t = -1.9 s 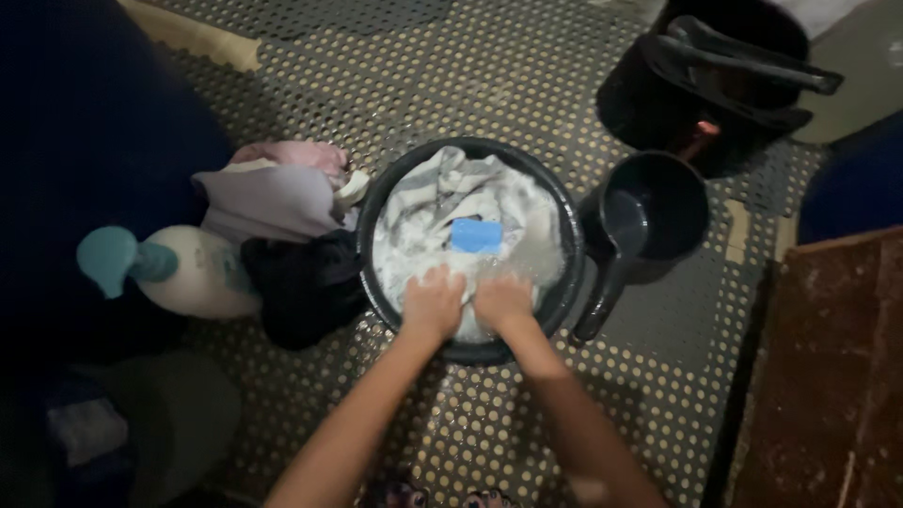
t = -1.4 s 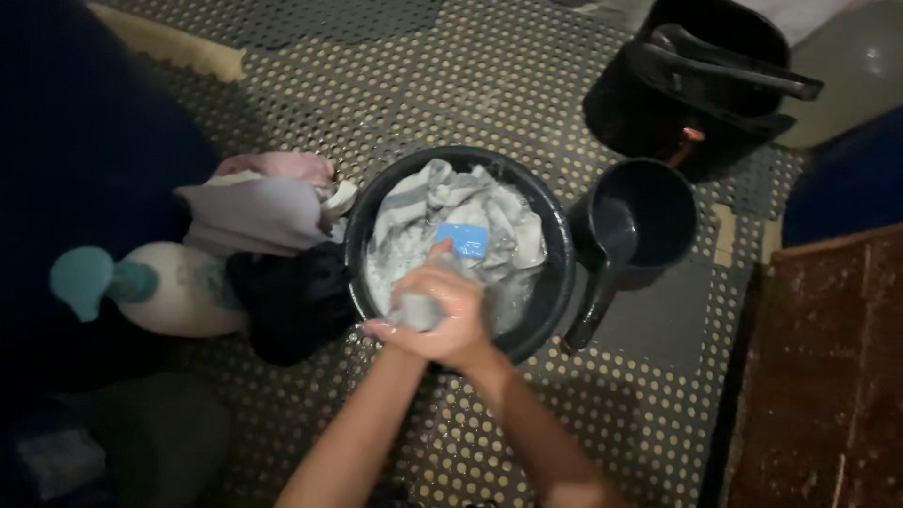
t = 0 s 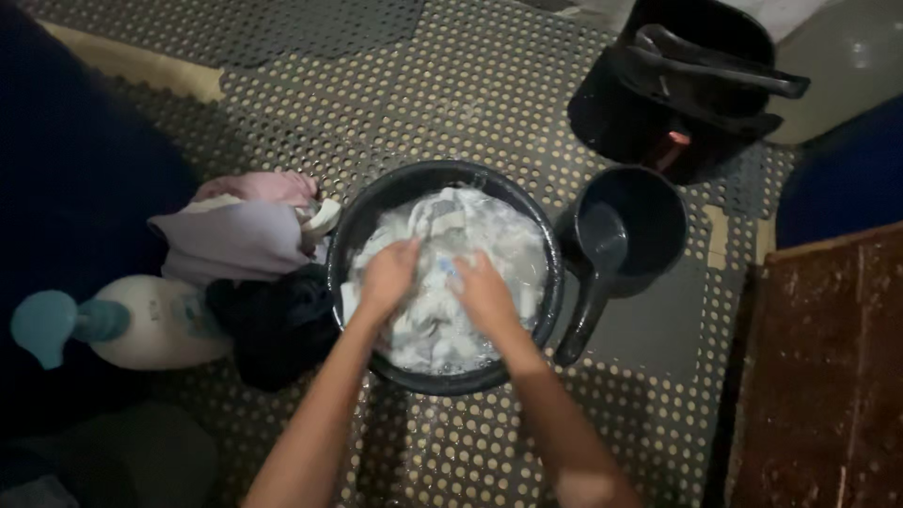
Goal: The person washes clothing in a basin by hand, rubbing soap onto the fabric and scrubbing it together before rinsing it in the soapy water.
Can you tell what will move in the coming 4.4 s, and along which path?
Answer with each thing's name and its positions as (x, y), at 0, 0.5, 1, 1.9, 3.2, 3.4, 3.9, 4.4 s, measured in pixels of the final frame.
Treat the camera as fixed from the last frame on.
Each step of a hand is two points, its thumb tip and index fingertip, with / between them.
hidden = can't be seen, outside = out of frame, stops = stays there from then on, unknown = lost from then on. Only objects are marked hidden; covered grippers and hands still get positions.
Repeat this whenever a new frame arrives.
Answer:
grey and white striped garment: (443, 278) (453, 279) (438, 292) (447, 291) (440, 274) (440, 285) (427, 291) (429, 300)
blue soap bar: (446, 267) (428, 269) (461, 272) (517, 278) stops
left hand: (414, 244)/(409, 246) (418, 265)/(435, 278) (447, 312)/(447, 317) (406, 245)/(413, 226) (382, 215)/(407, 212) (414, 219)/(436, 225) (401, 220)/(404, 226) (412, 260)/(409, 213)
right hand: (458, 287)/(453, 266) (420, 274)/(440, 237) (459, 272)/(453, 253) (365, 292)/(378, 282) (361, 254)/(373, 245) (376, 242)/(389, 238) (462, 180)/(475, 205) (440, 251)/(455, 230)

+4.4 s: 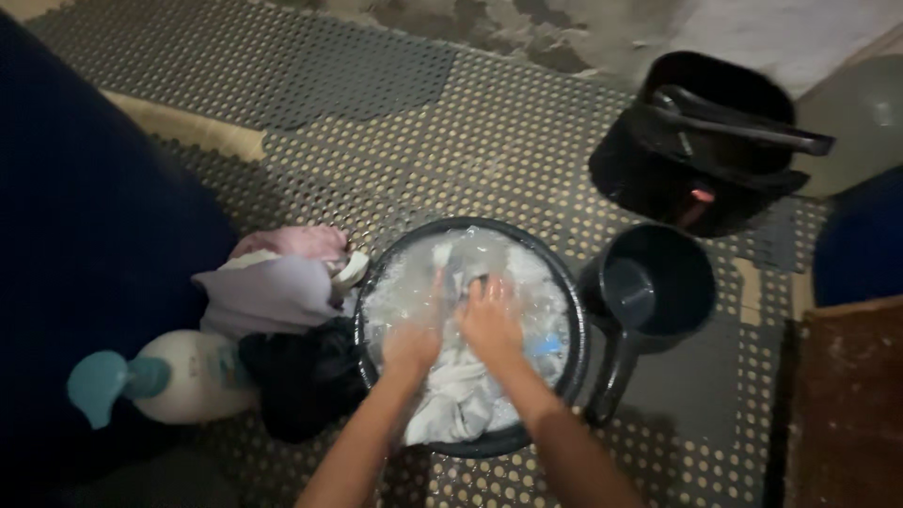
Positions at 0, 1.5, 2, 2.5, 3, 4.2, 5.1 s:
grey and white striped garment: (454, 360) (461, 374) (458, 360) (466, 371) (455, 348) stops
blue soap bar: (546, 344) (546, 344) (546, 344) (546, 344) (546, 344) (546, 344) (525, 293)
left hand: (438, 318)/(436, 271) (433, 334)/(430, 336) (407, 297)/(429, 287) (456, 340)/(461, 355) (470, 424)/(442, 343) (524, 358)/(500, 311) (439, 319)/(449, 322)
right hand: (466, 309)/(481, 287) (466, 308)/(478, 297) (381, 345)/(386, 341) (462, 310)/(471, 301) (465, 381)/(479, 345) (541, 335)/(553, 334) (512, 288)/(519, 274)

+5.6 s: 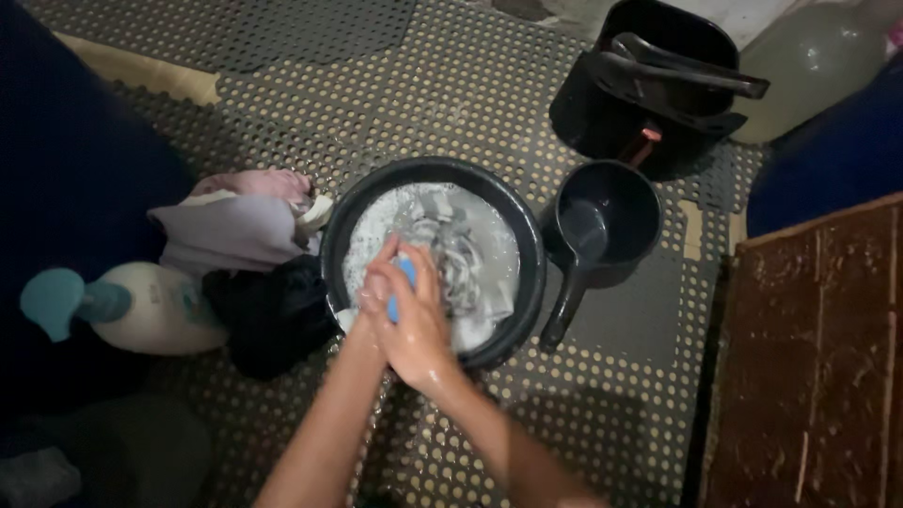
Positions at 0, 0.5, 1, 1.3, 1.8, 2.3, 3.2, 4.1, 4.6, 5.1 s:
grey and white striped garment: (437, 268) (406, 291) (423, 302) (431, 284) (442, 289) (425, 243) (428, 246) (427, 261) (421, 251) (399, 259)
blue soap bar: (401, 286) hidden hidden hidden (492, 278) hidden hidden hidden (510, 252) hidden
left hand: (402, 237)/(425, 238) (432, 258)/(452, 263) (440, 262)/(468, 276) (426, 277)/(419, 246) (443, 260)/(443, 242) (406, 142)/(428, 175) (411, 193)/(460, 202) (419, 208)/(465, 220) (381, 200)/(404, 176) (405, 202)/(453, 199)
right hand: (390, 286)/(393, 257) (430, 244)/(423, 228) (469, 243)/(444, 241) (488, 269)/(477, 273) (470, 256)/(456, 259) (469, 151)/(459, 165) (443, 162)/(452, 130) (434, 175)/(429, 170) (498, 223)/(497, 223) (436, 207)/(446, 177)

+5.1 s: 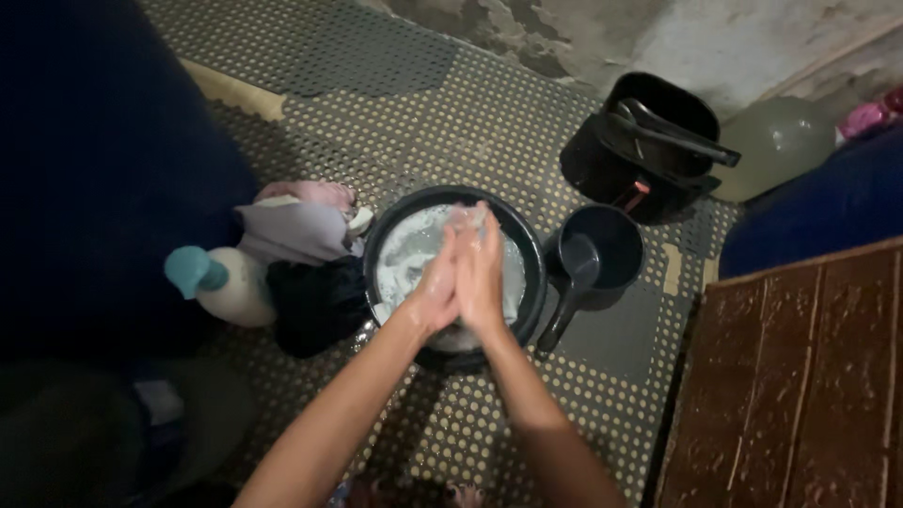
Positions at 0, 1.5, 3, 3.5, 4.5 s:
grey and white striped garment: (435, 275) (443, 290) (463, 277) (455, 282) (470, 289)
blue soap bar: hidden (474, 304) hidden hidden (503, 316)
left hand: (445, 229)/(482, 230) (424, 224)/(427, 236) (456, 223)/(467, 229) (460, 220)/(473, 222) (479, 261)/(462, 260)
right hand: (471, 235)/(479, 212) (484, 262)/(488, 258) (484, 218)/(475, 212) (461, 206)/(462, 216) (522, 236)/(511, 239)

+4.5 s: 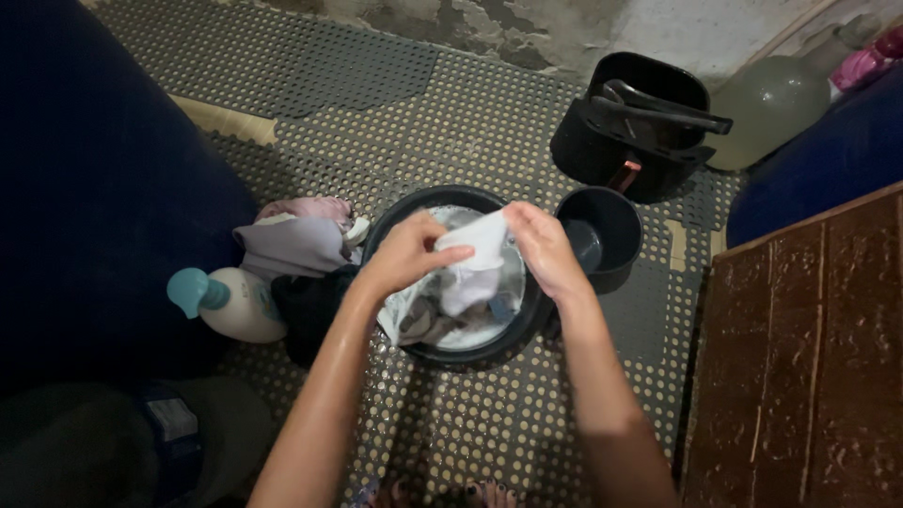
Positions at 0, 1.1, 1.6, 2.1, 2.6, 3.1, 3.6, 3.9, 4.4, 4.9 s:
grey and white striped garment: (459, 275) (447, 273) (437, 250) (439, 278) (437, 263) (436, 271) (441, 273) (427, 259) (445, 297) (444, 285)
left hand: (464, 247)/(448, 247) (443, 202)/(462, 240) (401, 197)/(427, 202) (446, 200)/(464, 228) (388, 208)/(414, 214) (429, 215)/(450, 224) (456, 227)/(454, 226) (371, 190)/(394, 196) (435, 239)/(449, 241) (441, 259)/(453, 259)
right hand: (506, 218)/(496, 223) (458, 195)/(461, 220) (450, 217)/(444, 204) (451, 196)/(449, 215) (435, 246)/(446, 222) (408, 251)/(426, 259) (459, 188)/(442, 219) (470, 234)/(467, 212) (432, 227)/(443, 240) (454, 197)/(453, 215)

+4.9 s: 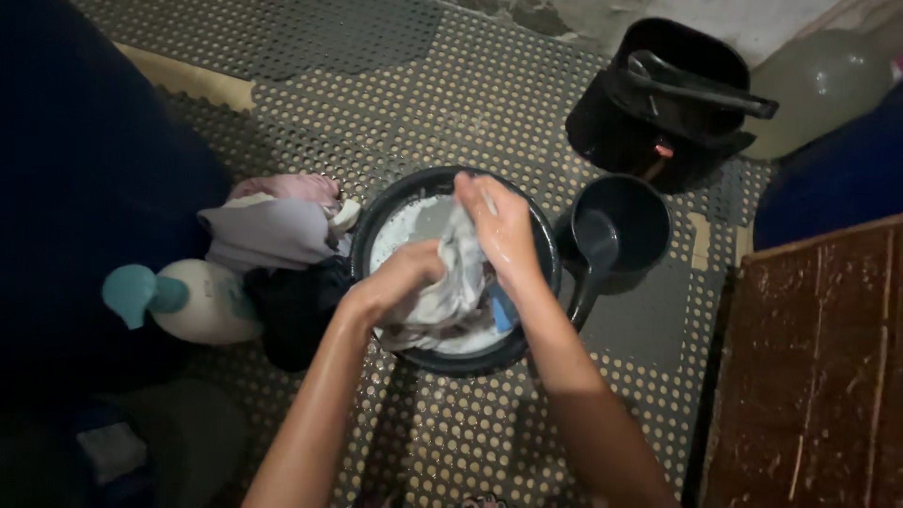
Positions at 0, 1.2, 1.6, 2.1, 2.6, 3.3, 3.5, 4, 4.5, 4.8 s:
grey and white striped garment: (447, 289) (447, 275) (448, 297) (449, 274) (454, 284) (446, 286) (453, 273) (459, 288) (447, 313) (447, 284)
left hand: (444, 258)/(457, 258) (426, 211)/(414, 206) (432, 219)/(428, 213) (435, 196)/(461, 216) (457, 232)/(449, 253) (422, 211)/(435, 210) (447, 214)/(460, 216) (458, 216)/(461, 223) (449, 265)/(427, 267) (412, 210)/(434, 211)
right hand: (462, 189)/(459, 208) (473, 215)/(495, 214) (468, 249)/(477, 245) (444, 194)/(452, 198) (495, 198)/(503, 221) (435, 234)/(439, 222) (412, 236)/(430, 231) (448, 206)/(460, 213) (472, 237)/(476, 236) (432, 247)/(441, 220)

